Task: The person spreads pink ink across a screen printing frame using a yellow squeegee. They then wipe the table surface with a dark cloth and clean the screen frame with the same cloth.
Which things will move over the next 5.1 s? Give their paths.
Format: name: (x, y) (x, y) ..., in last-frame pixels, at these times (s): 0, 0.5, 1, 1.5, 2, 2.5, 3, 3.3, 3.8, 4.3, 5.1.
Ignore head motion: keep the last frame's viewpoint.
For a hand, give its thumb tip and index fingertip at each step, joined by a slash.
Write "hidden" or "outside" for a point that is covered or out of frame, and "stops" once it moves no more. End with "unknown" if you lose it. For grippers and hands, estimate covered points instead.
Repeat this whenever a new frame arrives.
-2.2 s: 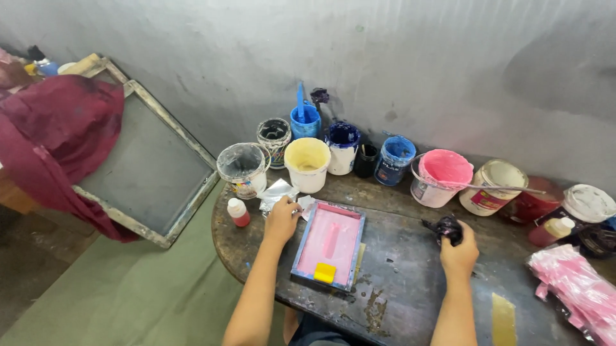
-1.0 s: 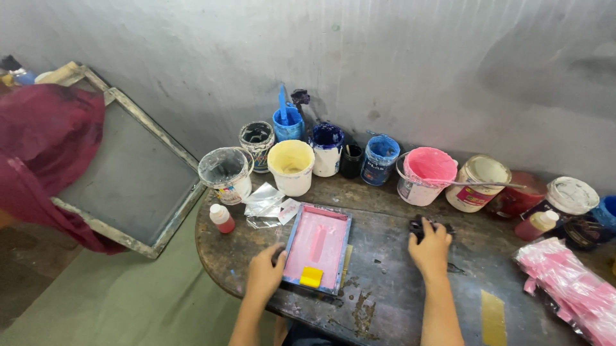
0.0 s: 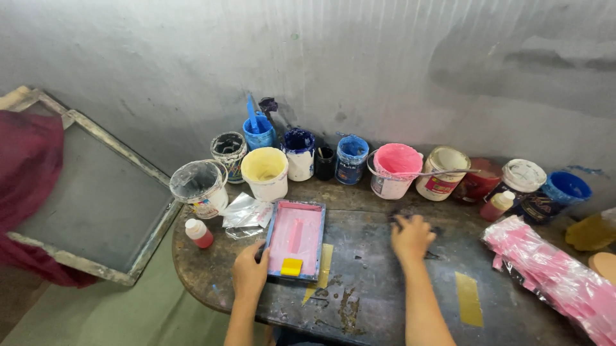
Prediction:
dark cloth: (410, 226) (394, 217) (445, 229) (353, 212) (370, 227) (448, 225) (386, 263) (369, 230) (397, 223) (455, 251) (376, 221)
left hand: (266, 250)/(263, 242) (380, 254)/(386, 244) (342, 222)/(344, 213) (326, 226)/(334, 218) (346, 221)/(346, 215) (371, 235)/(369, 220) (353, 221)/(358, 212) (340, 221)/(349, 211) (341, 221)/(350, 215) (342, 220)/(351, 215) (327, 226)/(338, 215)
right hand: (395, 225)/(397, 217) (388, 223)/(387, 214) (435, 232)/(436, 226) (353, 220)/(345, 214) (366, 239)/(357, 232) (440, 233)/(440, 225) (387, 275)/(376, 259) (364, 237)/(357, 227) (400, 233)/(386, 223) (446, 266)/(445, 259) (371, 229)/(361, 218)

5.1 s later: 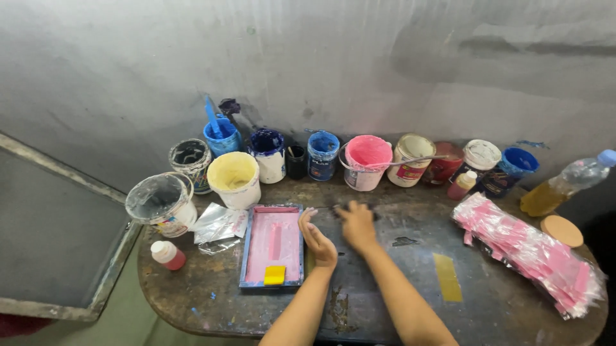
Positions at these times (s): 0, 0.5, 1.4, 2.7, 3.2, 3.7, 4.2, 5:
small blue screen printing frame with pink mesh: (273, 247) (273, 247) (273, 247) (273, 247) (273, 247) (273, 247) (273, 247) (287, 247)
yellow squeegee: (274, 275) (274, 275) (274, 275) (274, 275) (274, 275) (274, 275) (276, 271) (270, 258)
dark cloth: (352, 212) (329, 215) (407, 214) (444, 235) (436, 234) (344, 214) (340, 215) (346, 219)
left hand: (306, 225)/(316, 212) (301, 228)/(312, 215) (312, 219)/(320, 210) (312, 217)/(316, 208) (311, 220)/(316, 209) (347, 247)/(352, 243) (276, 288)/(276, 280) (259, 262)/(261, 259)
right hand: (348, 221)/(337, 212) (323, 224)/(317, 216) (395, 217)/(393, 212) (436, 246)/(433, 238) (423, 236)/(423, 223) (330, 223)/(326, 210) (323, 222)/(322, 210) (313, 241)/(309, 213)

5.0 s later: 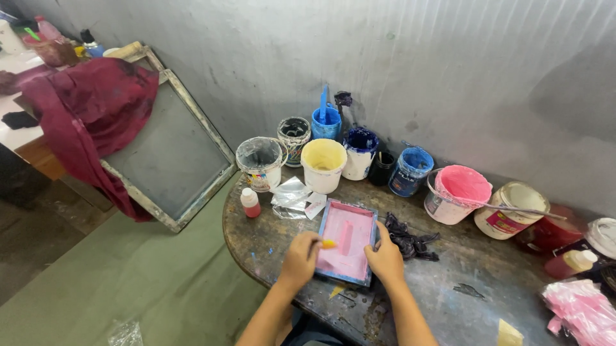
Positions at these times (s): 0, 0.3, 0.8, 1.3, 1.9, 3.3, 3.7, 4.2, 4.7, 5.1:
small blue screen printing frame with pink mesh: (346, 242) (349, 243) (350, 240) (351, 241) (363, 240) (388, 232) (389, 235) (386, 222) (386, 233) (389, 234)
yellow squeegee: (327, 244) (307, 204) stops
dark cloth: (409, 241) (409, 241) (409, 241) (406, 236) (402, 243) (430, 231) (430, 236) (424, 238) (421, 243) (381, 236)
left hand: (318, 243)/(320, 241) (300, 197)/(300, 194) (310, 199)/(308, 197) (338, 277)/(327, 248) (345, 276)/(337, 244) (356, 251)/(351, 238) (355, 245)/(351, 235) (347, 223)/(344, 219) stops
right hand: (371, 249)/(376, 222) (373, 249)/(381, 222) (378, 241)/(382, 225) (397, 244)/(396, 224) (400, 236)/(400, 226) (425, 232)/(432, 220) (427, 233)/(433, 221) (426, 229)/(432, 217) (424, 242)/(419, 229) (373, 243)/(368, 231)

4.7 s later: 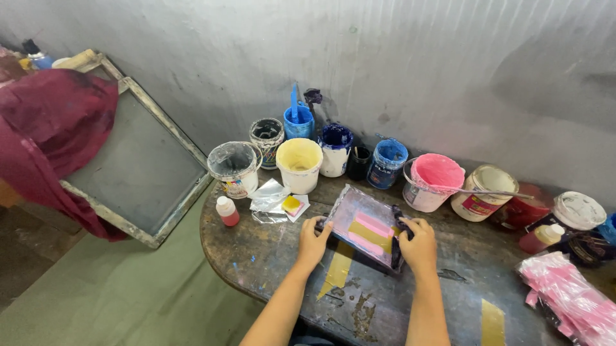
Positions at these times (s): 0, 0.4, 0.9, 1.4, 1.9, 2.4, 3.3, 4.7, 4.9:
dark cloth: (402, 234) (362, 231) (371, 239) (402, 253) (360, 236) (391, 249) (364, 234) (371, 249) (387, 261)
right hand: (405, 232)/(400, 219) (356, 238)/(349, 227) (369, 252)/(362, 244) (407, 270)/(396, 261) (348, 237)/(343, 234) (400, 268)/(382, 257) (361, 246)/(347, 242) (372, 270)/(354, 258) (396, 283)/(379, 276)

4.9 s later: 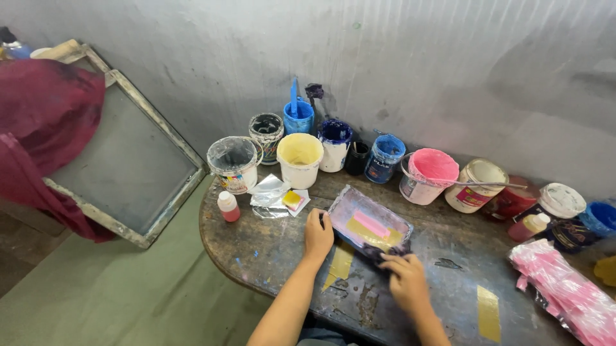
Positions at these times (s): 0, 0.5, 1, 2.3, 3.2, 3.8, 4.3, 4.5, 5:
dark cloth: (387, 253) (386, 244) (366, 239) (375, 236) (369, 230) (399, 249) (377, 246) (367, 240) (393, 253)
right hand: (396, 274)/(380, 267) (378, 251)/(373, 238) (366, 254)/(351, 238) (372, 253)/(352, 236) (357, 233)/(347, 220) (401, 273)/(384, 254) (359, 247)/(349, 229) (348, 242)/(336, 227) (396, 278)/(376, 257)

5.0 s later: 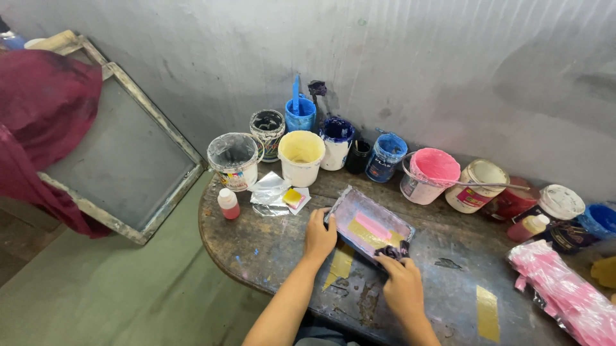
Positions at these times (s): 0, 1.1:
dark cloth: (394, 254) (415, 260)
right hand: (397, 279)/(377, 257) (431, 265)/(422, 250)

